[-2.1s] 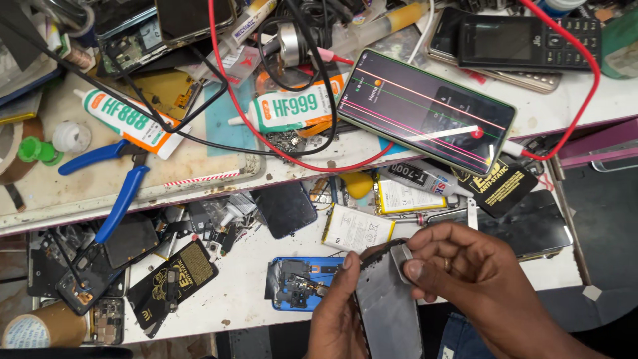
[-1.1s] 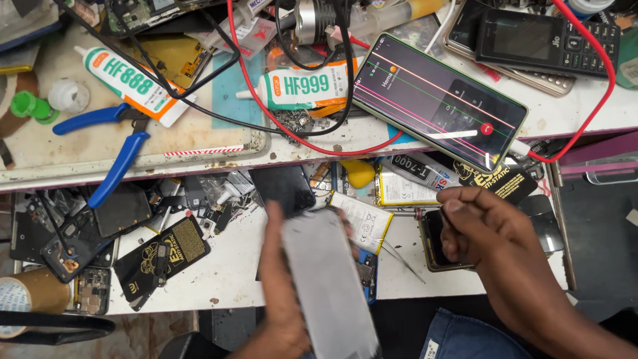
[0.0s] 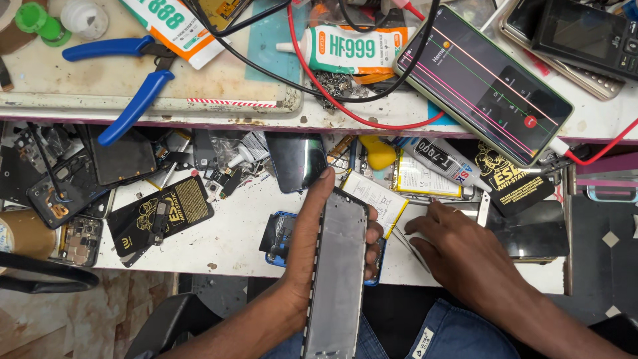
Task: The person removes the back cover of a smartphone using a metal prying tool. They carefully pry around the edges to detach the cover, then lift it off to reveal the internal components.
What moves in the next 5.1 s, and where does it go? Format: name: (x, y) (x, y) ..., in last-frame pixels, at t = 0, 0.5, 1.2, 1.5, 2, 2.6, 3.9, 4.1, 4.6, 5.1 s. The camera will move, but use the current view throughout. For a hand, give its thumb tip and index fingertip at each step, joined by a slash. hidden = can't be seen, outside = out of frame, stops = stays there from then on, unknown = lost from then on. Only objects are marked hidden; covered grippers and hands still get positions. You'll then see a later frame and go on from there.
grey phone mid-frame with black rim: (337, 277) (350, 296) (349, 302) (349, 310) (377, 325) (389, 347) stops
small metal prying blade: hidden hidden (435, 210) (428, 224) (417, 245) (405, 268) hidden hidden hidden hidden
left hand: (325, 173)/(373, 218) (372, 208)/(394, 239) (401, 243)/(403, 247) (401, 246)/(402, 253) (406, 271)/(406, 279) (389, 291)/(393, 293) (388, 284)/(391, 287) (390, 288)/(391, 287) (391, 284)/(393, 286) (390, 281)/(394, 286)
right hand: (417, 246)/(411, 228) (420, 229)/(423, 228) (433, 224)/(424, 194) (412, 253)/(405, 239) (418, 273)/(413, 266) (417, 273)/(402, 257) (398, 287)/(395, 278) stops

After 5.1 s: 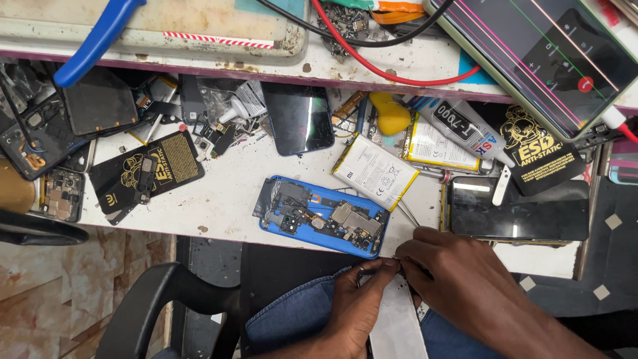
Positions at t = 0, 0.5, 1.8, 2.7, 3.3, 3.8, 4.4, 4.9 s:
grey phone mid-frame with black rim: (395, 327) (394, 328) (394, 330) (395, 328) (399, 329) (394, 297) (394, 286) (395, 294)
small metal prying blade: hidden hidden hidden hidden hidden (448, 188) (427, 225) (424, 224)
left hand: (396, 261)/(400, 266) (391, 264)/(397, 267) (391, 265)/(397, 266) (392, 263)/(402, 266) (399, 254)/(412, 276) (364, 204)/(428, 222) (367, 208)/(428, 204) (373, 217)/(423, 210)
right hand: (406, 269)/(401, 258) (414, 286)/(396, 266) (404, 280)/(398, 269) (403, 266)/(397, 250) (447, 210)/(448, 194) (459, 201)/(457, 169) (434, 244)/(435, 222) (427, 237)/(424, 217)

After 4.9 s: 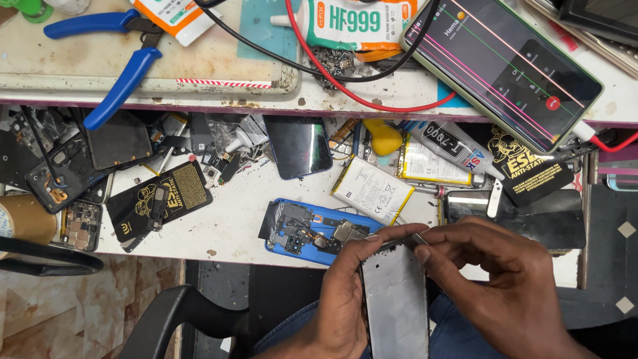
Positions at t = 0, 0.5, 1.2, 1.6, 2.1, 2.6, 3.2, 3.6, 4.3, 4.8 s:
grey phone mid-frame with black rim: (396, 311) (394, 317) (392, 320) (392, 323) (395, 322) (397, 324) (400, 324) (395, 319) (377, 293) (371, 256)
small metal prying blade: (420, 242) (415, 249) (409, 259) (402, 268) (423, 245) (435, 232) (448, 218) (443, 213) hidden hidden
left hand: (370, 238)/(418, 229) (373, 236)/(426, 237) (375, 241)/(425, 241) (382, 245)/(428, 252) (366, 232)/(423, 247) (371, 234)/(415, 247) (370, 232)/(438, 260) (368, 229)/(429, 258) (384, 222)/(395, 228) (303, 167)/(358, 179)
right hand: (423, 255)/(420, 235) (421, 272)/(431, 261) (417, 274)/(423, 258) (426, 279)/(420, 259) (438, 249)/(431, 235) (434, 271)/(421, 243) (461, 224)/(443, 206) (451, 228)/(445, 218) (443, 236)/(437, 234) (412, 278)/(433, 288)

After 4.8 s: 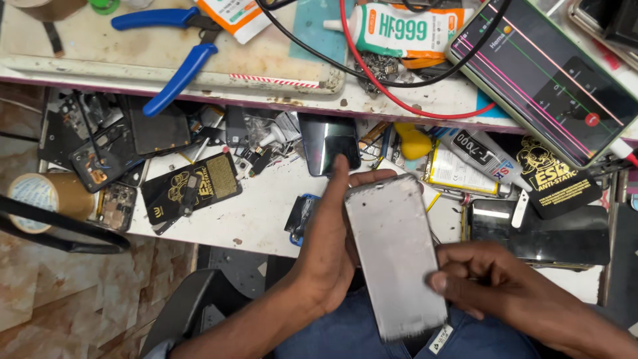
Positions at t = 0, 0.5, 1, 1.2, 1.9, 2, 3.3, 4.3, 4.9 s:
grey phone mid-frame with black rim: (396, 257) (409, 295) (408, 317) (422, 324) (424, 335) (414, 327) (294, 245) (291, 246) (306, 248)
phone motherboard with metal shields: (378, 240) (378, 240) (378, 240) (378, 240) (378, 240) (378, 240) (378, 240) (370, 242) (397, 222)
left hand: (343, 167)/(390, 183) (422, 234)/(417, 233) (405, 242)/(427, 262) (410, 260)/(436, 275) (401, 259)/(445, 285) (392, 247)/(438, 270) (243, 170)/(295, 175) (253, 160)/(302, 174) (297, 162)/(338, 172)
right hand: (432, 283)/(451, 294) (446, 288)/(433, 269) (448, 264)/(464, 241) (466, 238)/(459, 210) (447, 231)/(445, 217) (446, 230)/(444, 216) (409, 221)/(419, 181) (384, 256)/(395, 244) (413, 239)/(400, 196)

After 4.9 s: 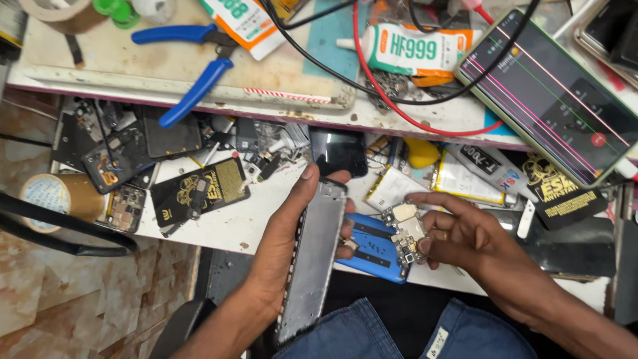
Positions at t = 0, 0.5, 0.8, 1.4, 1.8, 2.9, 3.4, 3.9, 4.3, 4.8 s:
grey phone mid-frame with black rim: (313, 259) (371, 250) (404, 242) (431, 321) (371, 258) (396, 274) (399, 272) (399, 276) (402, 278) (405, 283)
phone motherboard with metal shields: (406, 233) (442, 212) (463, 183) (438, 211) (433, 211) (405, 224) (404, 230) (401, 237) (401, 239) (401, 242)
left hand: (306, 173)/(346, 181) (322, 184)/(326, 182) (356, 230)/(355, 199) (433, 348)/(440, 310) (383, 256)/(379, 237) (404, 273)/(406, 247) (386, 246)/(398, 263) (397, 259)/(404, 262) stops
right hand: (421, 251)/(408, 206) (460, 209)/(449, 192) (486, 197)/(477, 170) (471, 212)/(467, 203) (469, 212)/(467, 207) (439, 234)/(436, 229) (434, 239)/(441, 234) (431, 246)/(443, 237) (432, 249)/(447, 241) (428, 259)/(438, 236)

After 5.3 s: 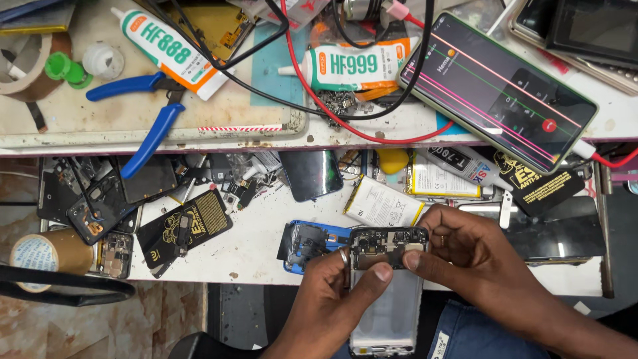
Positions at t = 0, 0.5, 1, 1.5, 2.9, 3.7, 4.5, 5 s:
grey phone mid-frame with black rim: (387, 291) (382, 291) (376, 297) (378, 307) (383, 305) (382, 311) (383, 299) (384, 300)
phone motherboard with metal shields: (389, 248) (384, 266) (381, 272) (379, 284) (385, 269) (382, 284) (383, 267) (383, 266)
left hand: (386, 275)/(397, 263) (382, 268)/(386, 268) (381, 272)/(383, 263) (374, 279)/(367, 283) (370, 274)/(370, 268) (373, 289)/(362, 287) (365, 270)/(373, 251) (374, 274)/(374, 254)
right hand: (412, 265)/(417, 252) (402, 286)/(413, 276) (394, 301)/(406, 286) (396, 305)/(406, 292) (411, 292)/(411, 268) (405, 308)/(407, 290) (405, 283)/(409, 264) (407, 282)/(407, 258)

